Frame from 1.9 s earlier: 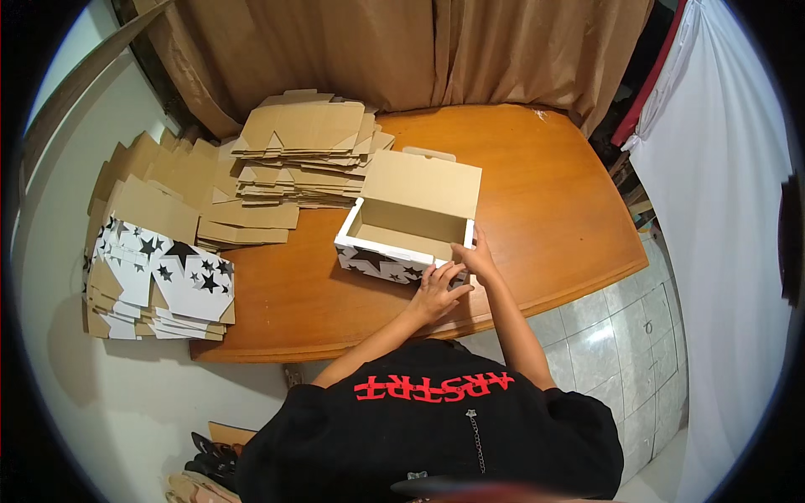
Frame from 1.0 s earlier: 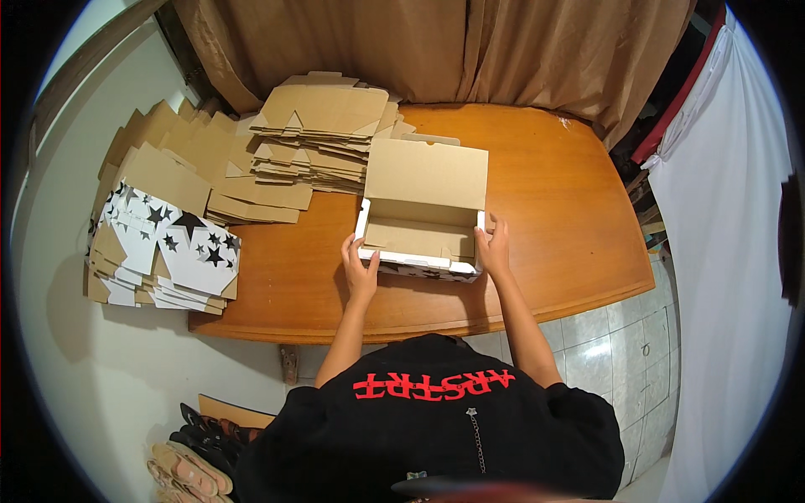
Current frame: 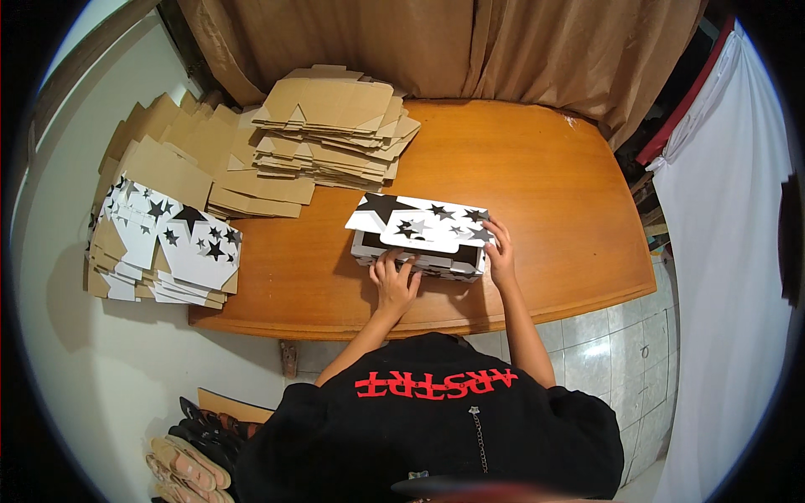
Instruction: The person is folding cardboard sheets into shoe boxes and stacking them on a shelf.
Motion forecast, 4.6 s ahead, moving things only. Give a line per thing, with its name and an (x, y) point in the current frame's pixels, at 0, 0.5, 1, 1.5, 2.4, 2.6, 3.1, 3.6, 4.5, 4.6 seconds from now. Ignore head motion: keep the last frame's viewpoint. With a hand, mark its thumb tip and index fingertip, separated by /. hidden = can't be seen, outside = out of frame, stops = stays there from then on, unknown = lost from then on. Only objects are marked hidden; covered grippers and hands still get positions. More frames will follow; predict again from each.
left hand: (418, 274)/(413, 259) (411, 285)/(413, 272) (407, 283)/(416, 269) (401, 264)/(400, 249) (412, 257)/(407, 253) (411, 257)/(408, 252) (412, 256)/(410, 251) (413, 254)/(411, 249) (411, 265)/(397, 256) (413, 271)/(394, 261)
right hand: (487, 242)/(484, 226) (443, 255)/(460, 237) (442, 256)/(458, 239) (447, 260)/(455, 243) (422, 261)/(429, 248) (422, 259)/(427, 247) (421, 257)/(425, 248) (422, 254)/(426, 246) (453, 216)/(465, 202) (456, 215)/(468, 201)

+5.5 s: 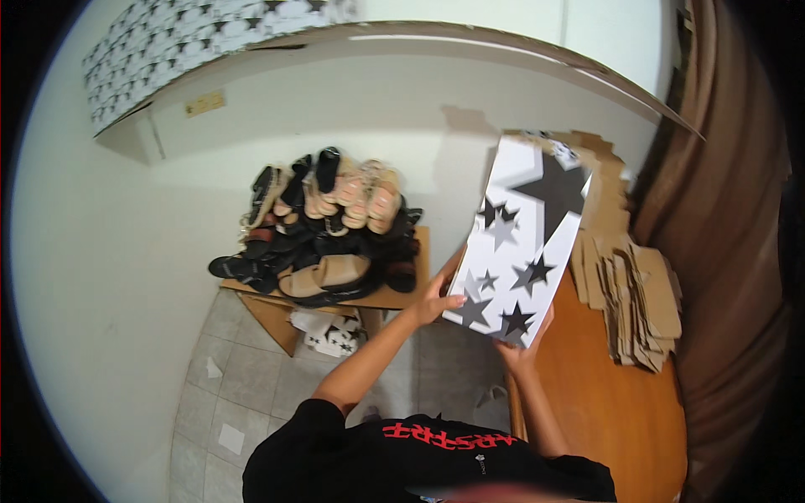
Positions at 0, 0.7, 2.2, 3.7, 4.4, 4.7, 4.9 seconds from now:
white shoe box with black stars: (518, 239) outside hidden hidden hidden hidden hidden
white shoe box with black stars: (581, 170) (581, 170) (581, 170) (581, 170) (569, 203) (568, 210) (568, 210)
left hand: (466, 303)/(465, 257) outside outside (519, 25)/(509, 5) (555, 237)/(541, 225) (547, 229)/(538, 217) (549, 226)/(546, 221)
right hand: (497, 335)/(547, 300) outside outside (590, 101)/(597, 84) (574, 294)/(579, 282) (573, 271)/(579, 262) (572, 266)/(580, 259)

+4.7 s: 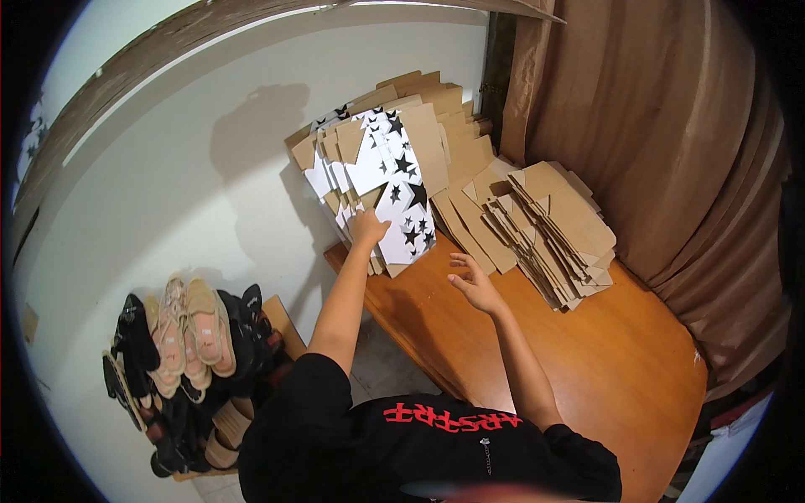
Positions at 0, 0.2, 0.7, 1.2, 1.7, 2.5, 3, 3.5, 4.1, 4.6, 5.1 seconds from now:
white shoe box with black stars: (402, 185) (402, 184) (462, 210) (552, 338) (561, 374) (567, 385) (561, 376) (561, 377) stops
left hand: (388, 225)/(370, 216) (389, 222)/(382, 216) (464, 238)/(469, 229) (541, 402)/(551, 401) (548, 438)/(552, 431) (521, 387)/(527, 347) (518, 393)/(523, 335) (516, 392)/(526, 335) (512, 361)/(525, 329) (538, 410)/(559, 358) (533, 414)/(553, 376)
right hand: (449, 278)/(451, 258) (445, 266)/(449, 249) (503, 259)/(522, 236) (599, 392)/(588, 388) (560, 432)/(605, 415) (606, 420)/(610, 412) (588, 409)/(611, 409) (596, 406)/(626, 389) (594, 414)/(608, 397) (601, 419)/(616, 415) (605, 405)/(615, 400)

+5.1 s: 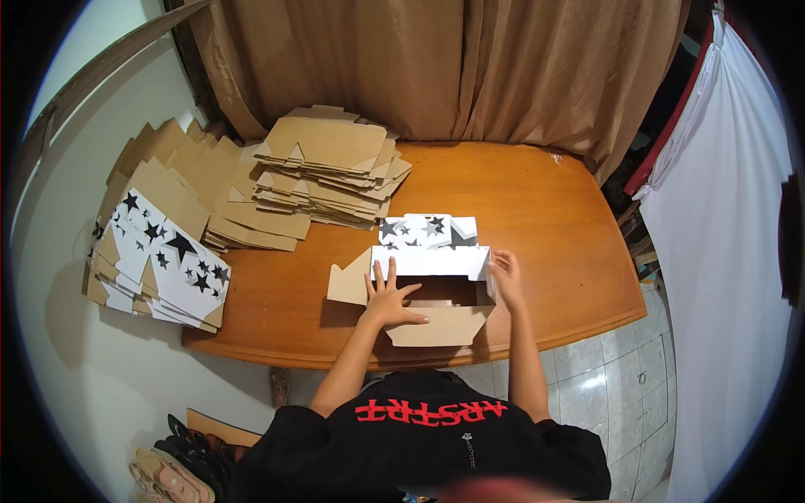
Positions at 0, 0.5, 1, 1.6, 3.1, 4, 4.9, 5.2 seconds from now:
white shoe box with black stars: (430, 279) (429, 279) (425, 279) (428, 279) (427, 272) (438, 257) (420, 256) (423, 258)
left hand: (426, 328)/(416, 283) (424, 321)/(411, 280) (369, 288)/(360, 265) (422, 321)/(414, 297) (412, 297)/(405, 284) (396, 272)/(372, 257) (448, 317)/(462, 313) (432, 309)/(427, 289)
right hand: (488, 266)/(494, 255) (456, 284)/(480, 253) (452, 281)/(481, 254) (450, 280)/(483, 253) (456, 281)/(476, 255) (483, 261)/(513, 254) (475, 266)/(484, 261) (474, 274)/(479, 258)

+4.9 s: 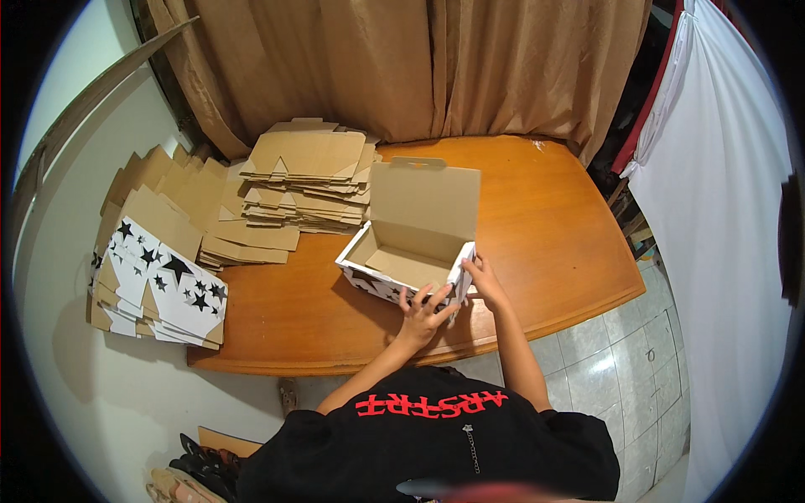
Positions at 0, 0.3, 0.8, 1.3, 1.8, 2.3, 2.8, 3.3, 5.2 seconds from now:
left hand: (442, 313)/(455, 307) (425, 306)/(418, 287) (369, 281)/(360, 265) (385, 288)/(378, 279) (411, 301)/(404, 286) (404, 309)/(408, 291) (398, 300)/(394, 280) (394, 287)/(395, 276) (394, 292)/(394, 282)
right hand: (464, 260)/(473, 254) (465, 268)/(469, 252) (472, 252)/(482, 228) (493, 223)/(475, 223) (461, 276)/(467, 265) (441, 287)/(447, 270) (444, 286)/(447, 273) (446, 288)/(447, 276) (446, 294)/(443, 285)

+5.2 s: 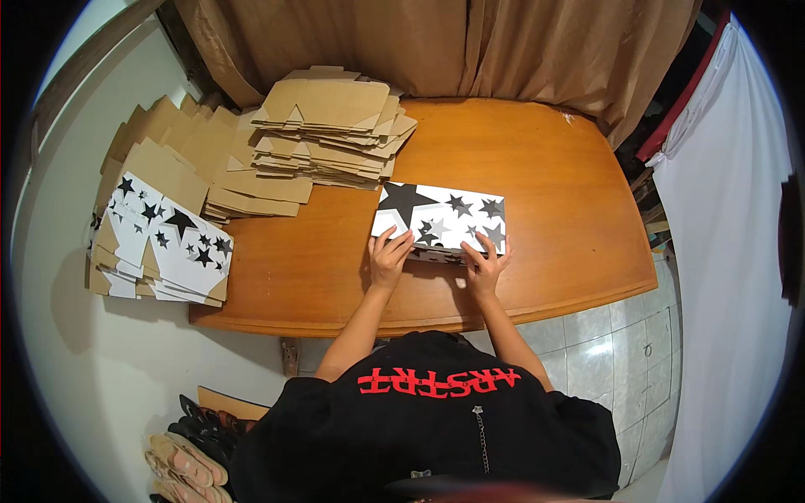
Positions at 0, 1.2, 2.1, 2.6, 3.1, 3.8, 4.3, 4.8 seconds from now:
white shoe box with black stars: (439, 221) (440, 217) (441, 219) (379, 248) (349, 266) hidden hidden hidden
left hand: (410, 249)/(411, 238) (434, 248)/(427, 233) (435, 248)/(431, 235) (330, 253)/(316, 248) (342, 311)/(335, 300) unknown
right hand: (465, 256)/(462, 247) (442, 246)/(443, 242) (444, 246)/(447, 241) (408, 309)/(398, 295) (388, 328)/(382, 276) unknown

